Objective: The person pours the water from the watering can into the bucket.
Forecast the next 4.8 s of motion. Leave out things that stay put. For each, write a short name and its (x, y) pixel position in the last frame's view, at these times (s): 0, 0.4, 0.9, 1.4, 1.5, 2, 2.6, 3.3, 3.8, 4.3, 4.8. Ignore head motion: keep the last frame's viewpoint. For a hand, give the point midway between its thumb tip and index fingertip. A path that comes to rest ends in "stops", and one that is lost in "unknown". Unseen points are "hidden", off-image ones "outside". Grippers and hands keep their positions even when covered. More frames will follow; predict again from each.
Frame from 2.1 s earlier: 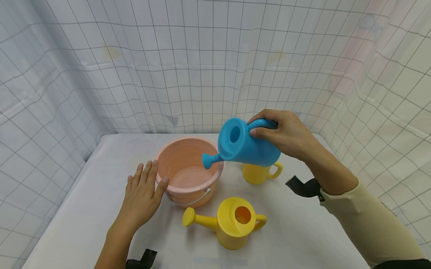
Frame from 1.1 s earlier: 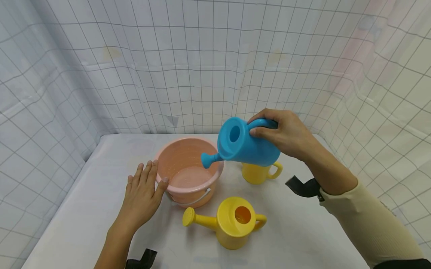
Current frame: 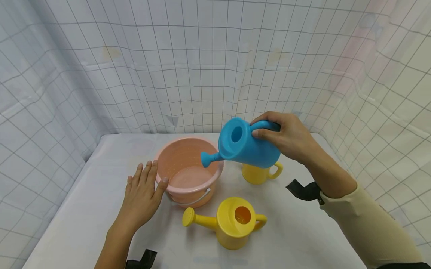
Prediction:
blue plastic watering can: (250, 145) (250, 146) (252, 148) (255, 150) (255, 150) (256, 153) (258, 156) (262, 163) (266, 170) (269, 178) (272, 184)
right hand: (246, 130) (248, 130) (252, 132) (258, 135) (259, 136) (264, 139) (268, 145) (274, 156) (278, 165) (283, 175) (284, 183)

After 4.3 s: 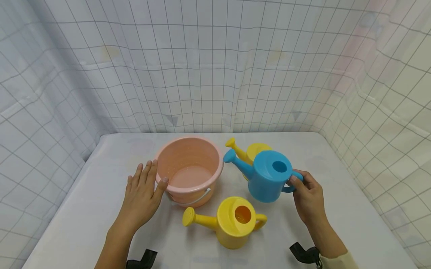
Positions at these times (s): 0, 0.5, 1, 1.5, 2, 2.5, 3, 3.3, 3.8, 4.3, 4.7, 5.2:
blue plastic watering can: (269, 177) (272, 184) (268, 190) (266, 192) stops
right hand: (283, 174) (284, 182) (280, 187) (275, 190) (274, 192) (273, 193) (281, 181) (283, 171) (279, 164) (273, 162) (270, 162) (267, 162)

